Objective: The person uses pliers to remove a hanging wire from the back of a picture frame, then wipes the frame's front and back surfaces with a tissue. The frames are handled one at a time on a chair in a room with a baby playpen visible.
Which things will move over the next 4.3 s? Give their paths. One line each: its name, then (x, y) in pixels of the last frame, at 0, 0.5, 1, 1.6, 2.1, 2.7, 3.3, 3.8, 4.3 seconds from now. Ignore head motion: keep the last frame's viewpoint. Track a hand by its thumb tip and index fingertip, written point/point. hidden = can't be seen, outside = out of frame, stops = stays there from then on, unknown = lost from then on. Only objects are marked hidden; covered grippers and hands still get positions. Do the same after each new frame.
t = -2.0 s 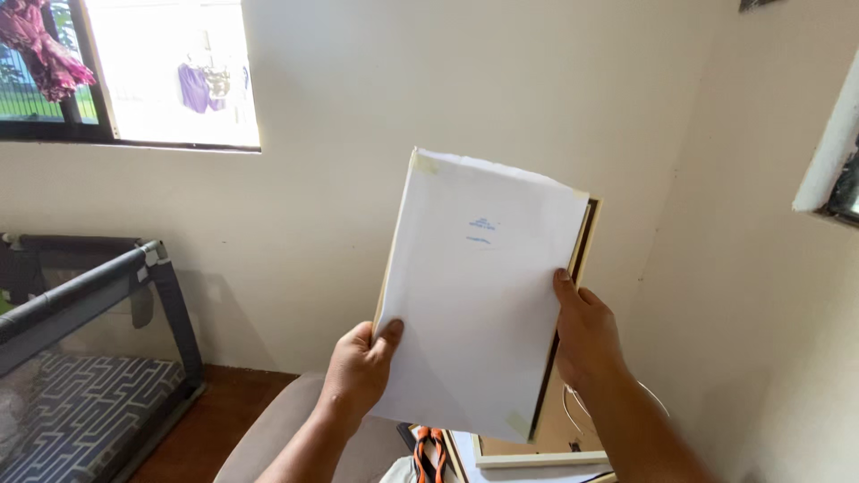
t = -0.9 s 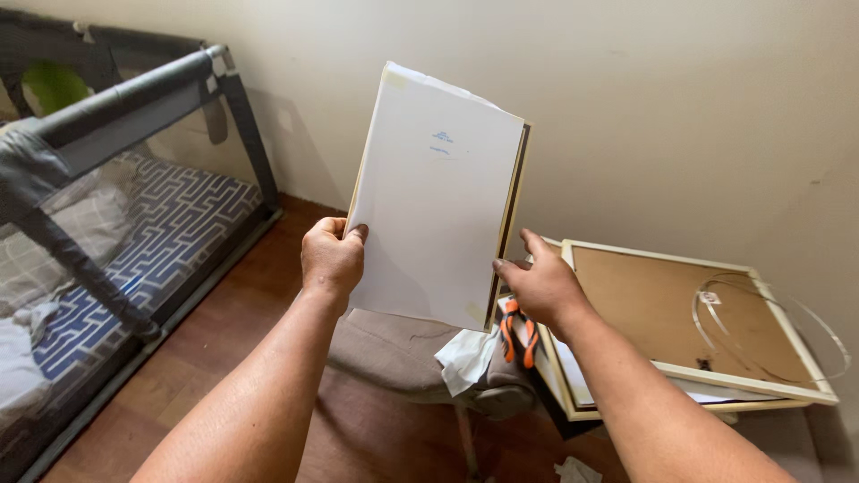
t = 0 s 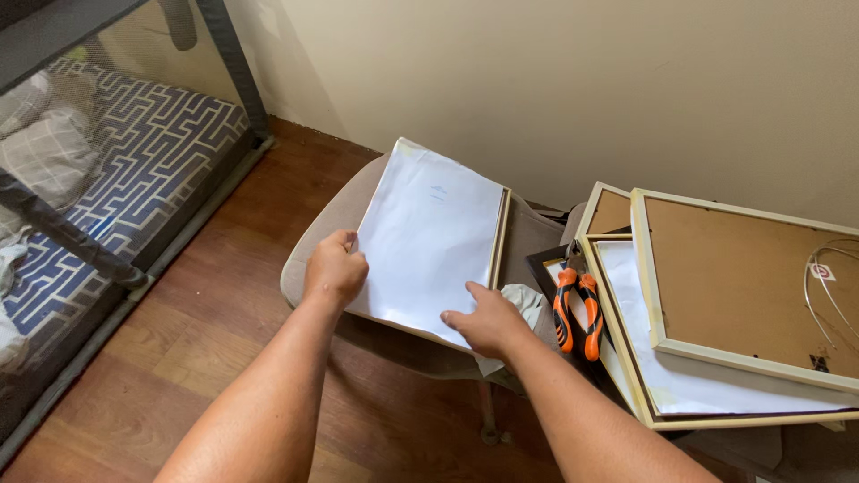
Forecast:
picture frame covered with white paper with a blue logo: (429, 246) (431, 251) (434, 265) stops
cream picture frame with brown backing and white paper front: (758, 290) (758, 290) (698, 286) (749, 295) (738, 299) (719, 294) (615, 234) (573, 192) (649, 224)
coiled metal wire: (835, 295) (835, 295) (794, 301) (829, 303) (854, 324) outside outside outside hidden
left hand: (361, 254)/(354, 234) (406, 262)/(373, 227) (630, 309)/(607, 277) (652, 328)/(619, 305) (634, 321)/(617, 321) (647, 294)/(634, 312) (553, 250)/(555, 262) (516, 232)/(514, 247) (589, 256)/(587, 279)
right hand: (443, 315)/(472, 281) (451, 286)/(476, 258) (746, 316)/(784, 298) (775, 342)/(776, 340) (745, 321)/(789, 320) (775, 300)/(773, 297) outside (797, 374)/(800, 360) (785, 323)/(775, 312)

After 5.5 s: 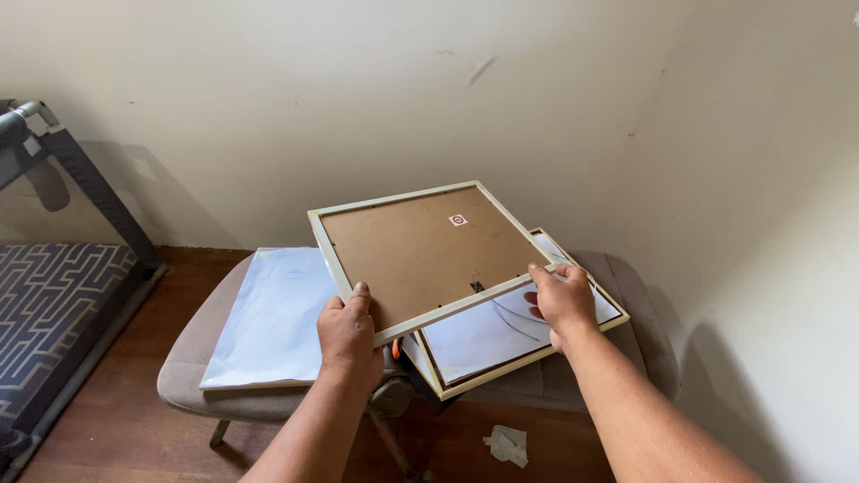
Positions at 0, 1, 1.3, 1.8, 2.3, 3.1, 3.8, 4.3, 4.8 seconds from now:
cream picture frame with brown backing and white paper front: (427, 251) (509, 148) (531, 188) (495, 272) (480, 279) (476, 273) (505, 283) (515, 266) (493, 271)
white tissue: (362, 356) (362, 356) (362, 356) (362, 356) (362, 356) (405, 215) (461, 90) (485, 204) (471, 192)
left hand: (357, 284)/(369, 292) (378, 247)/(394, 260) (362, 306)/(366, 311) (350, 368)/(352, 352) (347, 371)/(353, 359) (393, 209)/(389, 218) (506, 181)/(496, 169) (491, 227)/(496, 220) (485, 216)/(475, 191)
right hand: (535, 270)/(545, 274) (550, 209)/(557, 219) (551, 216)/(555, 219) (535, 278)/(533, 288) (525, 276)/(510, 283) (518, 277)/(507, 285) (522, 247)/(527, 251) (536, 252)/(547, 252) (536, 261)/(572, 262)

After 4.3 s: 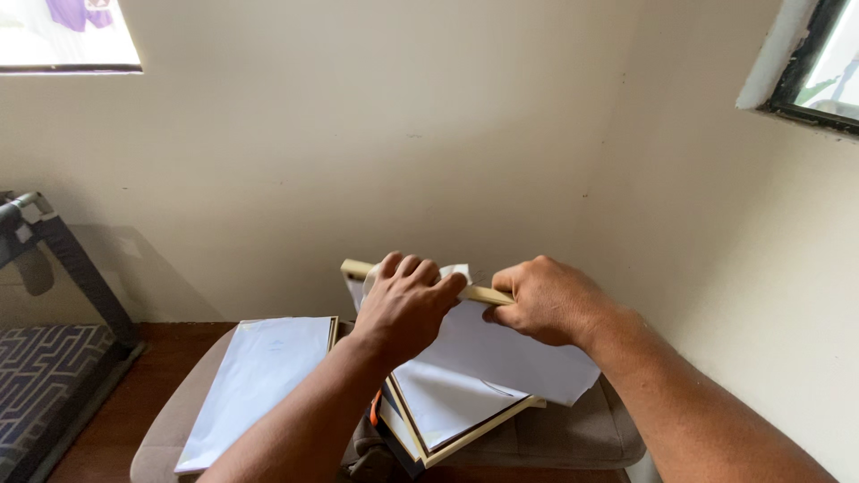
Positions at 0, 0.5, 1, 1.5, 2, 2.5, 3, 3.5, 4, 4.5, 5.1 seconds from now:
cream picture frame with brown backing and white paper front: (476, 329) (460, 333) (453, 333) (444, 336) (451, 327) (444, 328) (452, 323) stops
white tissue: (443, 278) (430, 268) (419, 278) (438, 273) (441, 298) (497, 288) (483, 301) (462, 302) (503, 287) (485, 299) (469, 290)
left hand: (452, 295)/(457, 288) (446, 286)/(439, 263) (418, 289)/(418, 262) (409, 253)/(412, 246) (425, 287)/(432, 277) (475, 329)/(488, 275) (481, 286)/(476, 280) (458, 280)/(465, 277) (475, 316)/(501, 282) (445, 327)/(479, 273) (439, 317)/(457, 265)
right hand: (493, 315)/(503, 314) (497, 322)/(529, 321) (495, 321)/(521, 322) (493, 328)/(510, 330) (497, 315)/(520, 314) (496, 318)/(511, 309) (490, 314)/(510, 308) (515, 305)/(524, 310) (524, 296)/(528, 305) (512, 301)/(523, 314) (515, 299)/(526, 310)

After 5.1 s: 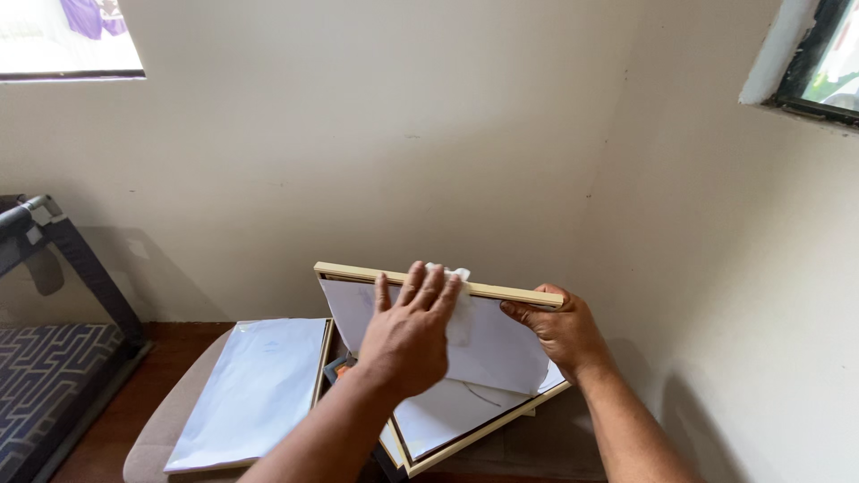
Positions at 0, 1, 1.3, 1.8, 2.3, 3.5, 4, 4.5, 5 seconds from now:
white tissue: (454, 295) (458, 285) (417, 280) (438, 287) (469, 299) (417, 284) (419, 278) (438, 284) (421, 270)
left hand: (425, 323)/(444, 269) (445, 330)/(459, 267) (425, 317)/(416, 260) (439, 333)/(438, 268) (455, 321)/(484, 284) (400, 315)/(418, 264) (405, 321)/(415, 261) (420, 329)/(436, 265) (387, 282)/(414, 254)

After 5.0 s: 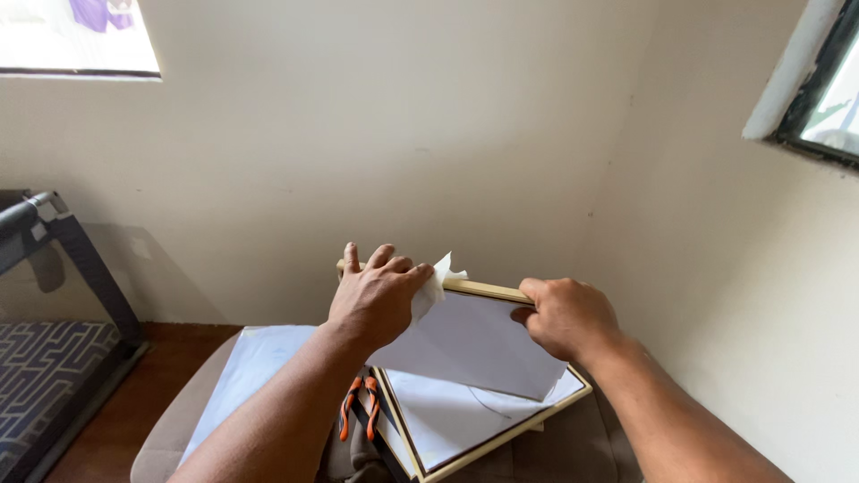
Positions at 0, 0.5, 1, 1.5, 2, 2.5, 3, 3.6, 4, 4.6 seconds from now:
cream picture frame with brown backing and white paper front: (456, 333) (453, 313) (426, 280) (426, 342) (434, 343) (444, 345) (437, 341) (440, 342) (439, 347) (410, 298)
white tissue: (436, 282) (342, 202) (413, 173) (486, 238) (492, 270) (491, 264) (482, 259) (415, 240) (425, 244) (374, 188)
left hand: (404, 292)/(429, 265) (313, 198)/(314, 202) (384, 186)/(373, 180) (448, 245)/(445, 239) (463, 292)/(467, 252) (468, 288)/(470, 247) (464, 283)/(458, 243) (406, 260)/(408, 241) (386, 231)/(387, 235) (336, 201)/(343, 208)
right hand: (516, 308)/(535, 318) (524, 303)/(545, 312) (502, 328)/(510, 339) (479, 314)/(474, 301) (492, 309)/(482, 297) (508, 289)/(514, 258) (517, 287)/(504, 266) (521, 286)/(508, 264) (518, 288)/(505, 267) (528, 284)/(529, 266)

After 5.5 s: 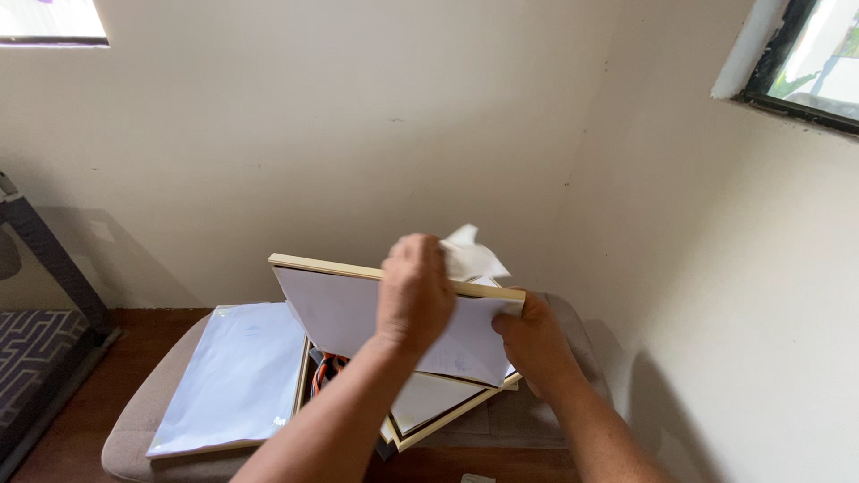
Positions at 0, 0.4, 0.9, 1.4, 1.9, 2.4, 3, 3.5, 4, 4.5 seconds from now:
white tissue: (471, 258) (480, 277) (484, 283) (499, 293) (493, 281) (490, 277) (487, 278) (486, 276) (489, 279) (472, 278)
left hand: (440, 251)/(438, 251) (475, 319)/(486, 281) (472, 341)/(494, 283) (488, 306)/(503, 289) (477, 270)/(477, 281) (466, 278)/(470, 279) (464, 278)/(468, 282) (466, 279)/(468, 281) (465, 280)/(467, 284) (435, 292)/(448, 283)
right hand: (495, 322)/(481, 304) (498, 311)/(487, 309) (492, 309)/(479, 314) (493, 314)/(481, 316) (496, 325)/(483, 308) (500, 307)/(503, 293) (494, 307)/(501, 296) (495, 309)/(502, 294) (496, 308)/(506, 298) (469, 315)/(493, 250)

